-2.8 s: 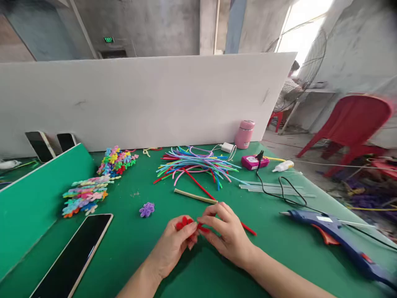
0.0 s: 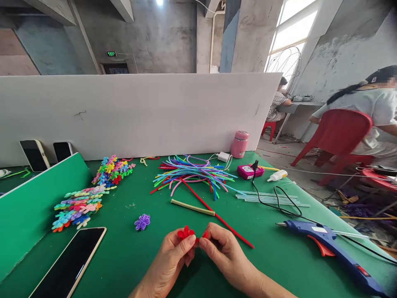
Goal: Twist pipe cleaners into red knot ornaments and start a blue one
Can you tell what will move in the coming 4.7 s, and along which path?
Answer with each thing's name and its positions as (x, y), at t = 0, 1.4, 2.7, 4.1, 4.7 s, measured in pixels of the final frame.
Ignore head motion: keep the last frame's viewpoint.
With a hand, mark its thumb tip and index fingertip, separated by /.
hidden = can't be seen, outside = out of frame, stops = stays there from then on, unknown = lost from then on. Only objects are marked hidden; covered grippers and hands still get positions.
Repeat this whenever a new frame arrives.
red pipe-cleaner flower ornament: (186, 233) (183, 232) (182, 235) (188, 243) (181, 234)
left hand: (193, 235)/(192, 242) (192, 235)/(184, 236) (194, 233)/(189, 246) (202, 239)/(199, 258) (191, 237)/(184, 236)
right hand: (201, 238)/(209, 253) (202, 249)/(193, 240) (203, 239)/(199, 239) (204, 239)/(210, 248) (202, 247)/(196, 240)

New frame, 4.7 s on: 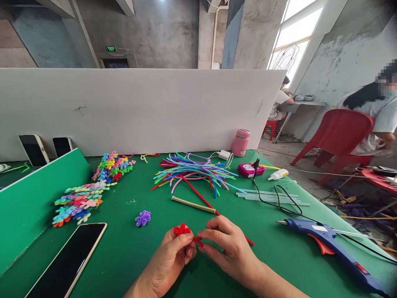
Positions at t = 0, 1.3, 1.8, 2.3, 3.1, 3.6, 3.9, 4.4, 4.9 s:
red pipe-cleaner flower ornament: (182, 231) (189, 238) (181, 230) (184, 234) (189, 240) (183, 233) (181, 231) (184, 234) (186, 235)
left hand: (193, 234)/(186, 233) (202, 235)/(200, 253) (191, 232)/(187, 238) (195, 235)/(190, 238) (203, 236)/(199, 256) (195, 233)/(193, 241) (191, 232)/(189, 237) (195, 235)/(192, 241) (200, 235)/(199, 246)
right hand: (203, 243)/(197, 237) (206, 235)/(213, 246) (203, 243)/(195, 231) (202, 241)/(202, 245) (206, 231)/(218, 245) (203, 233)/(204, 245) (203, 244)/(198, 237) (204, 244)/(206, 253) (206, 233)/(213, 246)

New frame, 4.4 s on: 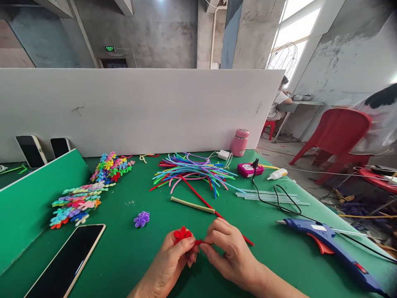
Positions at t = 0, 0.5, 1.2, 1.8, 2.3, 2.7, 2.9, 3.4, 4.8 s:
left hand: (194, 236)/(191, 242) (199, 236)/(198, 247) (199, 236)/(195, 246) (194, 235)/(189, 242) (195, 236)/(193, 242) (199, 235)/(195, 254) (200, 235)/(197, 255) (194, 230)/(194, 241) (195, 235)/(189, 249)
right hand: (203, 245)/(205, 253) (205, 233)/(212, 247) (204, 234)/(211, 245) (201, 246)/(197, 244) (201, 236)/(211, 249) (205, 231)/(216, 241) (205, 233)/(215, 240) (207, 221)/(203, 232) (201, 246)/(195, 248)

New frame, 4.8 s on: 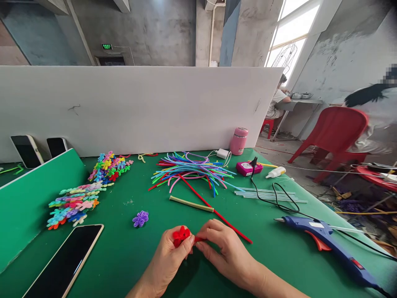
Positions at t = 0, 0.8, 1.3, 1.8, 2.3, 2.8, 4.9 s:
red pipe-cleaner flower ornament: (181, 235) (180, 232) (181, 234) (181, 234) (180, 230) (168, 222) (168, 222)
left hand: (194, 233)/(188, 248) (194, 233)/(189, 245) (193, 234)/(190, 245) (195, 231)/(190, 247) (192, 229)/(189, 245) (179, 219)/(179, 227) (180, 221)/(178, 229)
right hand: (199, 245)/(194, 247) (203, 241)/(197, 227) (200, 236)/(199, 223) (200, 228)/(203, 220) (198, 237)/(198, 248) (205, 226)/(206, 235) (346, 178)/(350, 186)

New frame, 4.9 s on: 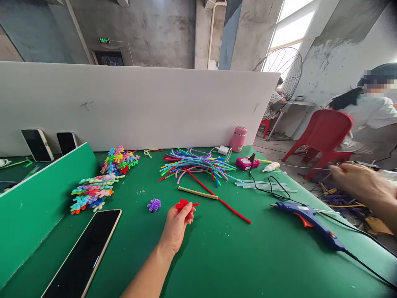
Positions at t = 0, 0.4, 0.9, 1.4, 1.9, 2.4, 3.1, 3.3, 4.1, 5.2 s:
red pipe-cleaner flower ornament: (183, 204) (182, 206) (188, 198) (196, 198) (206, 198) (206, 197) (190, 196) (182, 197) (168, 202) (167, 202)
long red pipe cleaner: (218, 199) (218, 199) (218, 199) (218, 199) (218, 199) (218, 199) (218, 199) (218, 199) (218, 199) (213, 192)
left hand: (193, 203)/(192, 209) (193, 204)/(191, 211) (195, 204)/(198, 206) (199, 205)/(202, 209) (207, 213)/(207, 224) (207, 212)/(207, 220) (192, 205)/(191, 216) (183, 206)/(181, 217) (180, 217)/(179, 212) (191, 199)/(198, 199)
right hand: (328, 167)/(330, 175) (198, 208)/(194, 204) (197, 206)/(203, 214) (203, 200)/(200, 206) (204, 200)/(203, 204) (205, 198)/(207, 206) (206, 200)/(202, 200) (207, 198)/(203, 200) (219, 192)/(215, 185) (216, 196)/(211, 191)

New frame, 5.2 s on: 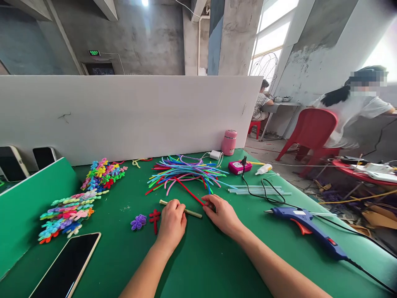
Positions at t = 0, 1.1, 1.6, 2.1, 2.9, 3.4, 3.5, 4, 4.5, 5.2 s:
long red pipe cleaner: (203, 204) (202, 213) (202, 213) (202, 213) (200, 200) (206, 201) (204, 207) (206, 205) (200, 194) (207, 182)
pale bamboo stick: (185, 210) (181, 213) (182, 209) (183, 209) (183, 211) (187, 206) (189, 206) (190, 201) stops
left hand: (181, 213)/(188, 212) (176, 215)/(184, 212) (180, 210)/(185, 207) (181, 211)/(186, 206) (182, 210)/(188, 210) (192, 213)/(198, 210) (194, 215)/(202, 213) (194, 213)/(199, 211) (178, 202)/(182, 198) (188, 207)/(194, 201)
right hand: (207, 207)/(201, 202) (201, 196)/(197, 195) unknown

